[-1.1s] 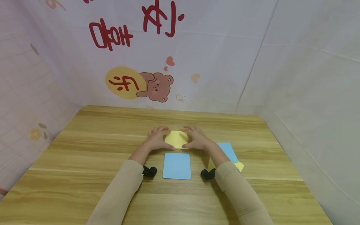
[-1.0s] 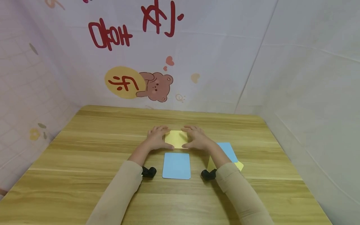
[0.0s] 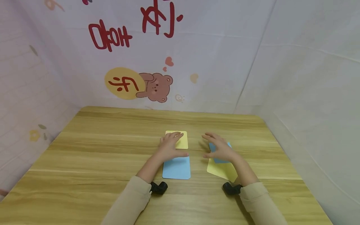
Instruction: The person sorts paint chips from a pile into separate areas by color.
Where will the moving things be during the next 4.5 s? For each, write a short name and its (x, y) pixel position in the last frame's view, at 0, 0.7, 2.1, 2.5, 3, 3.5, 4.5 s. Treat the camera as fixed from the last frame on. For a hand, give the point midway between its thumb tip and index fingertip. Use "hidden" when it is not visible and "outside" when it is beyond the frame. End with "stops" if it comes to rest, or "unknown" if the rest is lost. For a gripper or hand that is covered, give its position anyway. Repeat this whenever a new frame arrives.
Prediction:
left hand: (186, 145) (206, 150) (219, 154) stops
right hand: (203, 146) (219, 150) (225, 153) stops

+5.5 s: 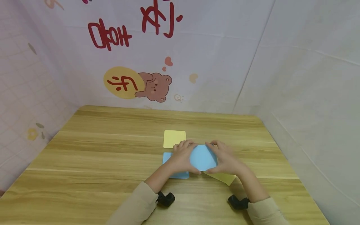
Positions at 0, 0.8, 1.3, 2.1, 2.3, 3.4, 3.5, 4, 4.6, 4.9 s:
blue paint chip: (203, 157) (181, 163) (176, 165) stops
yellow paint chip: (226, 176) (226, 176) (226, 176) (226, 176) (226, 176) (227, 165) stops
yellow paint chip: (214, 175) (214, 175) (214, 175) (214, 175) (214, 175) (214, 175) (219, 163) (216, 172) stops
left hand: (200, 159) (179, 165) (173, 165) (176, 166) (180, 165) (217, 163) (219, 163) (224, 165) stops
right hand: (207, 158) (185, 164) (179, 165) (185, 165) (192, 166) (231, 170) stops

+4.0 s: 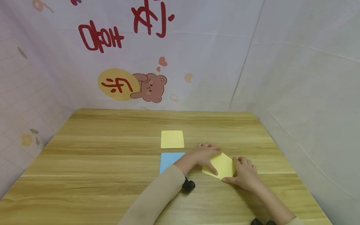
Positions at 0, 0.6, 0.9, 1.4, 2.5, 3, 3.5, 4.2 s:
yellow paint chip: (222, 165) (222, 165) (222, 166) (221, 166) (209, 159) (195, 152) (182, 145) (172, 139)
left hand: (221, 164) (222, 164) (222, 165) (221, 165) (207, 159) (193, 153) (180, 146) (170, 140)
right hand: (229, 169) (228, 169) (229, 169) (228, 170) (217, 162) (203, 154) (189, 147) (179, 140)

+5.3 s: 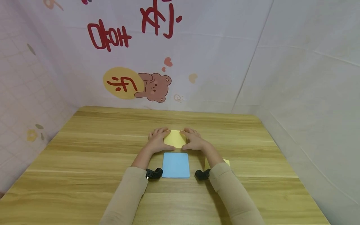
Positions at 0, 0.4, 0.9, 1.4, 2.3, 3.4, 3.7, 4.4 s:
yellow paint chip: (209, 166) (209, 166) (209, 166) (209, 166) (209, 166) (225, 168) stops
left hand: (173, 139) (172, 137) (177, 141) (188, 150) (209, 167) (214, 169) (214, 170) (214, 173)
right hand: (181, 140) (185, 142) (194, 148) (204, 157) (221, 169) (225, 172) (224, 172) (222, 172)

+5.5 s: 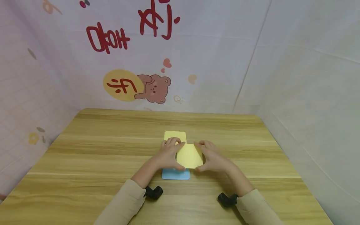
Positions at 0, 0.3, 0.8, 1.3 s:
yellow paint chip: (190, 156) (183, 148) (177, 141) (175, 140)
left hand: (186, 156) (179, 149) (173, 142) (171, 140)
right hand: (196, 156) (189, 149) (182, 142) (180, 140)

